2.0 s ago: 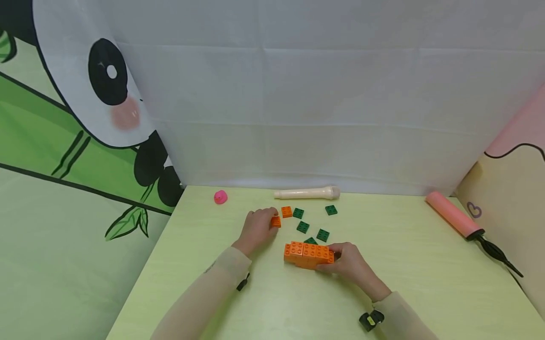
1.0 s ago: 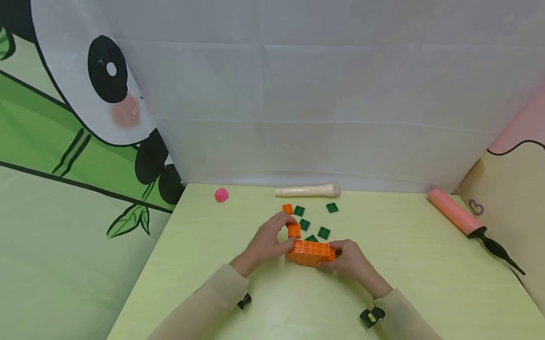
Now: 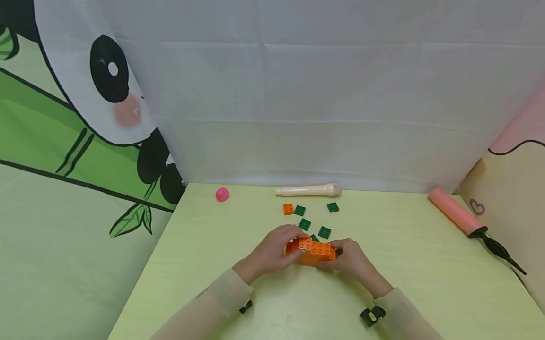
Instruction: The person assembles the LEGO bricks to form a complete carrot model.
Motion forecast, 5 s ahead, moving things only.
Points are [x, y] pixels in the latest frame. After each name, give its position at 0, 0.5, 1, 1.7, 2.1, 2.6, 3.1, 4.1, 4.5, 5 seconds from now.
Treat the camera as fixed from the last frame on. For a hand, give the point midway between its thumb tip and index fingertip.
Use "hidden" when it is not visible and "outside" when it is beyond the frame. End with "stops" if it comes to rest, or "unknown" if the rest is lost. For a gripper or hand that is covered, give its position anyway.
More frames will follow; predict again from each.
small orange LEGO brick: [288, 209] [288, 209] [288, 209] [288, 209] [288, 209] [289, 209] [282, 219] [277, 225] [275, 223] [289, 215]
left hand: [299, 245] [298, 244] [299, 246] [297, 246] [286, 222] [282, 216] [274, 224] [270, 224] [269, 222] [284, 214]

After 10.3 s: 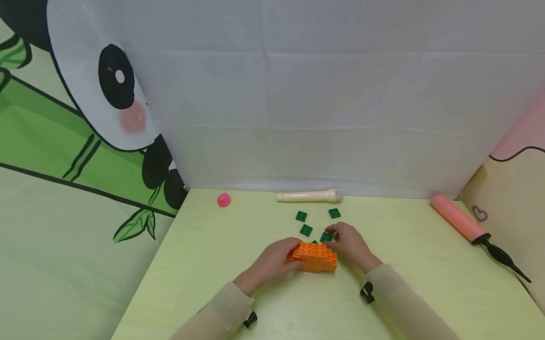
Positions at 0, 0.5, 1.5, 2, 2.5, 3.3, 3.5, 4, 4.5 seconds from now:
green LEGO brick: [327, 237] [328, 237] [331, 243] [328, 249] [325, 248] [331, 238] stops
right hand: [316, 237] [317, 237] [319, 244] [315, 250] [313, 251] [318, 243] stops

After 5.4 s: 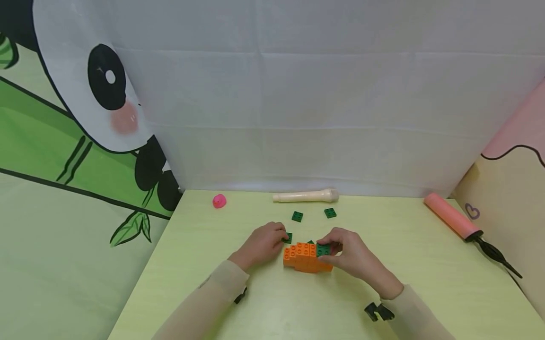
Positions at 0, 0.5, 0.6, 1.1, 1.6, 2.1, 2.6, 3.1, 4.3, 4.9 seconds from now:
green LEGO brick: [288, 238] [287, 239] [286, 240] [283, 234] [295, 236] [300, 240] stops
left hand: [278, 240] [280, 238] [280, 239] [278, 235] [291, 238] [294, 242] [294, 243] [293, 243] [285, 219] [287, 225]

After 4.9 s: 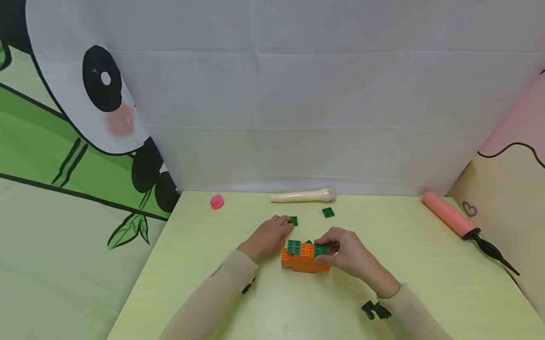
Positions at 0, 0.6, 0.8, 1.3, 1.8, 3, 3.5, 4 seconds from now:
orange LEGO carrot body: [306, 262] [307, 262] [307, 261] [311, 254] [312, 251] stops
small orange LEGO brick: [304, 250] [305, 249] [305, 249] [308, 243] [310, 239] hidden hidden hidden
small orange LEGO brick: [311, 250] [312, 250] [312, 250] [314, 242] [317, 239] hidden hidden hidden
green LEGO brick: [321, 249] [322, 249] [322, 249] [324, 242] [327, 238] stops
green LEGO brick: [294, 247] [295, 247] [295, 247] [298, 240] stops
green LEGO brick: [294, 221] [286, 229] [284, 229] [287, 226] [288, 217] [315, 233] stops
left hand: [283, 229] [275, 234] [277, 228] [281, 227] [282, 219] [309, 237] stops
right hand: [308, 252] [308, 251] [309, 252] [312, 244] stops

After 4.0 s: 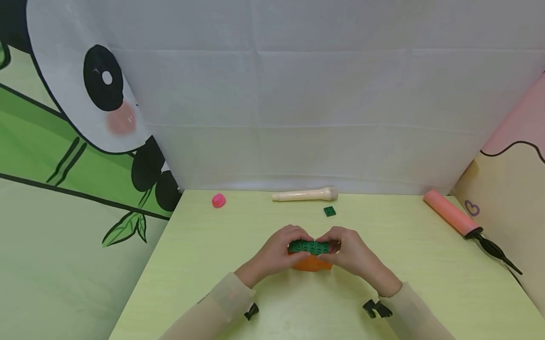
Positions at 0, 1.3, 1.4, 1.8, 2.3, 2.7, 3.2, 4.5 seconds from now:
green LEGO brick: [324, 247] [322, 249] [322, 249] [322, 250] [317, 256] [310, 253] [312, 254] [316, 254]
green LEGO brick: [295, 246] [295, 247] [295, 246] [294, 247] [290, 252] [283, 251] [284, 252] [290, 253]
green LEGO brick: [309, 246] [309, 248] [309, 247] [308, 248] [304, 253] [296, 252] [298, 252] [304, 253]
green LEGO brick: [330, 212] [330, 212] [330, 212] [329, 212] [333, 220] [338, 227] [341, 232] [327, 252]
left hand: [305, 248] [305, 248] [304, 248] [304, 249] [300, 255] [293, 253] [294, 254] [299, 255]
right hand: [310, 250] [328, 224] [327, 222] [323, 215] [327, 225] [332, 231] [330, 231] [315, 252]

